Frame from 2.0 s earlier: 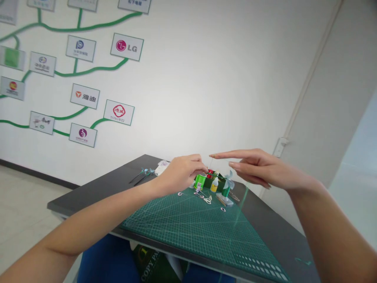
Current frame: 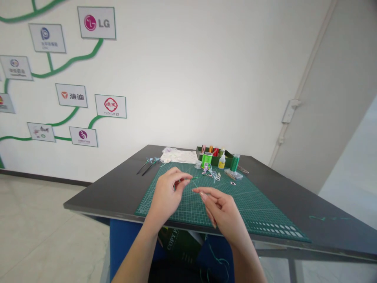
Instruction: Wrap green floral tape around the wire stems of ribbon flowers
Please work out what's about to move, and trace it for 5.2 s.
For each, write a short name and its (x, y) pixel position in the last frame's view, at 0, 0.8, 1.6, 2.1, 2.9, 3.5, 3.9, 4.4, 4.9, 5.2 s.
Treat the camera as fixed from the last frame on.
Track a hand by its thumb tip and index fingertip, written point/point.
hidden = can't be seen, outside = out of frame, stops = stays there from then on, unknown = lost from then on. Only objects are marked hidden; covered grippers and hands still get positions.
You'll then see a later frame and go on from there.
light blue ribbon flower on wire stem: (203, 174) (214, 186) (214, 178) (202, 170) (187, 160) (205, 169) (207, 172) (202, 167) (192, 157) (191, 157)
thin green floral tape strand: (210, 245) (227, 227) (215, 216) (203, 182) (253, 184) (203, 209) (201, 217) (203, 216) (216, 161) (228, 159)
left hand: (186, 179)/(194, 181) (191, 184)/(198, 189) (190, 178)/(196, 182) (188, 176)/(190, 176) (182, 171)/(182, 169) (191, 177)/(197, 176) (193, 179)/(199, 179) (189, 175)/(193, 174) (183, 169)/(186, 167) (181, 169)/(184, 166)
right hand: (197, 191)/(189, 192) (218, 178)/(200, 181) (199, 182)/(191, 179) (215, 186)/(208, 183) (269, 170)/(272, 167) (205, 178)/(200, 172) (197, 188)/(190, 183) (202, 183)/(194, 184) (228, 156)/(228, 153) (235, 161)/(235, 158)

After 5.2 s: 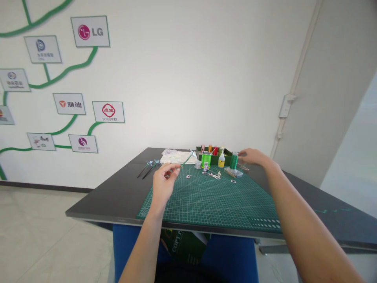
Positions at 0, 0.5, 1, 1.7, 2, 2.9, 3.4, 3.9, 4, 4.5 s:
light blue ribbon flower on wire stem: (188, 158) (190, 159) (191, 160) (193, 160) (194, 161) (211, 135) (189, 105) (201, 106) (197, 106) (161, 105)
thin green floral tape strand: (227, 157) (231, 155) (227, 158) (220, 157) (216, 161) (223, 147) (203, 135) (193, 143) (190, 140) (189, 146)
left hand: (179, 170)/(182, 168) (180, 171)/(183, 169) (180, 171)/(184, 169) (182, 172)/(186, 169) (185, 172)/(187, 170) (215, 146)/(211, 145) (195, 118)/(190, 116) (198, 124)/(197, 118) (194, 124)/(193, 118) (167, 120)/(163, 115)
right hand: (233, 159)/(233, 156) (234, 151)/(235, 148) (230, 156)/(231, 136) (225, 148)/(231, 122) (222, 150)/(232, 120) (248, 109)/(234, 104) (240, 143)/(237, 144) (196, 139)/(195, 128) (191, 141)/(188, 135) (215, 160)/(214, 160)

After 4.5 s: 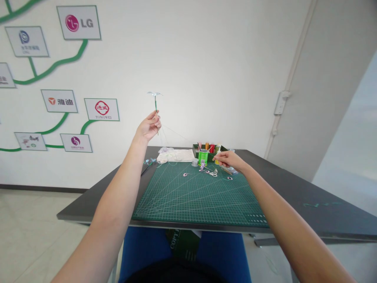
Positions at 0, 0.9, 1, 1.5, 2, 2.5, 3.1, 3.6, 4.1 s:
light blue ribbon flower on wire stem: (156, 102) (183, 126) (195, 127) (191, 128) (190, 132) (210, 162) (206, 171) (209, 189) (220, 231)
thin green floral tape strand: (186, 144) (208, 152) (202, 144) (196, 160) (237, 189) (199, 200) (201, 213) (216, 237) (222, 223)
left hand: (162, 118)/(158, 113) (181, 135)/(181, 134) (190, 141)/(189, 138) (189, 142)/(187, 138) (184, 143)/(182, 140) (191, 171)/(198, 169) (190, 182)/(196, 183) (189, 186)/(195, 192) (198, 208)/(203, 219)
right hand: (212, 158)/(211, 157) (236, 156)/(238, 154) (215, 150)/(213, 147) (194, 156)/(195, 158) (240, 170)/(243, 166) (195, 180)/(191, 168) (195, 189)/(189, 188) (206, 215)/(194, 222) (227, 195)/(211, 188)

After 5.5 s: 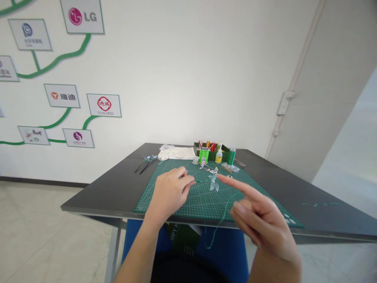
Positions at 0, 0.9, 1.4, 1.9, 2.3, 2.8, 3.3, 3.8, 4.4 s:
light blue ribbon flower on wire stem: (206, 182) (171, 160) (167, 156) (163, 153) (167, 149) (175, 150) (195, 154) (206, 175) (221, 189)
thin green floral tape strand: (219, 222) (234, 182) (257, 180) (268, 180) (276, 180) (274, 189) (274, 189) (256, 195) (254, 196)
left hand: (191, 180)/(191, 184) (166, 162)/(164, 158) unknown
right hand: (231, 200)/(214, 177) (245, 169)/(242, 176) (263, 169)/(270, 177) unknown

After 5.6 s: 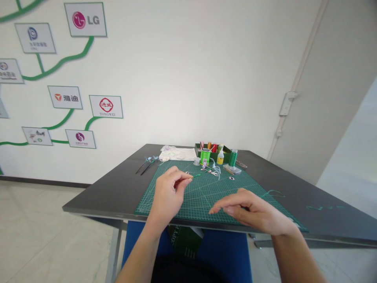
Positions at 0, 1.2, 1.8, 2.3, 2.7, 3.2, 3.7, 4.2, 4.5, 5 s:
light blue ribbon flower on wire stem: (207, 172) (225, 187) (206, 168) (208, 169) (207, 171) (211, 176) (214, 178) stops
thin green floral tape strand: (268, 193) (257, 207) (268, 198) (264, 202) (258, 205) stops
left hand: (187, 177)/(193, 182) (194, 185)/(205, 191) (190, 177)/(196, 177) (188, 178)/(197, 178) (189, 180)/(197, 179) (195, 183)/(201, 188) (196, 185)/(199, 189) (198, 187)/(200, 191) stops
right hand: (220, 208)/(208, 217) (210, 167)/(197, 168) (221, 185)/(208, 186) (214, 182)/(211, 178) (196, 188)/(190, 186) (204, 190)/(196, 193) (202, 190)/(201, 193) (204, 190)/(202, 192) (203, 190)/(199, 193) (203, 191)/(197, 192)

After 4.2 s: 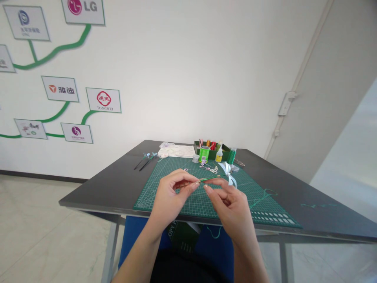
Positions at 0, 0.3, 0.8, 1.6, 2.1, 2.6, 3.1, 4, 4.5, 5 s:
light blue ribbon flower on wire stem: (216, 177) (217, 176) (216, 174) (216, 173) (216, 173) (218, 177) (217, 177) (218, 174) (237, 174) (243, 185)
thin green floral tape strand: (257, 201) (257, 201) (257, 201) (257, 201) (258, 201) (258, 201) (258, 201) (259, 201) (270, 194) (265, 205)
left hand: (199, 183)/(201, 187) (199, 182)/(201, 186) (200, 183)/(198, 185) (198, 180)/(199, 186) (201, 182)/(198, 185) (200, 183)/(196, 185) (205, 182)/(201, 191) (208, 186)/(202, 187) (200, 183)/(202, 182) (224, 188)/(218, 182)
right hand: (204, 186)/(202, 189) (204, 186)/(199, 189) (203, 187)/(197, 188) (205, 189)/(196, 183) (207, 191)/(196, 182) (205, 190)/(194, 185) (206, 192)/(196, 187) (204, 185)/(199, 186) (223, 175)/(219, 180) (219, 183)/(216, 191)

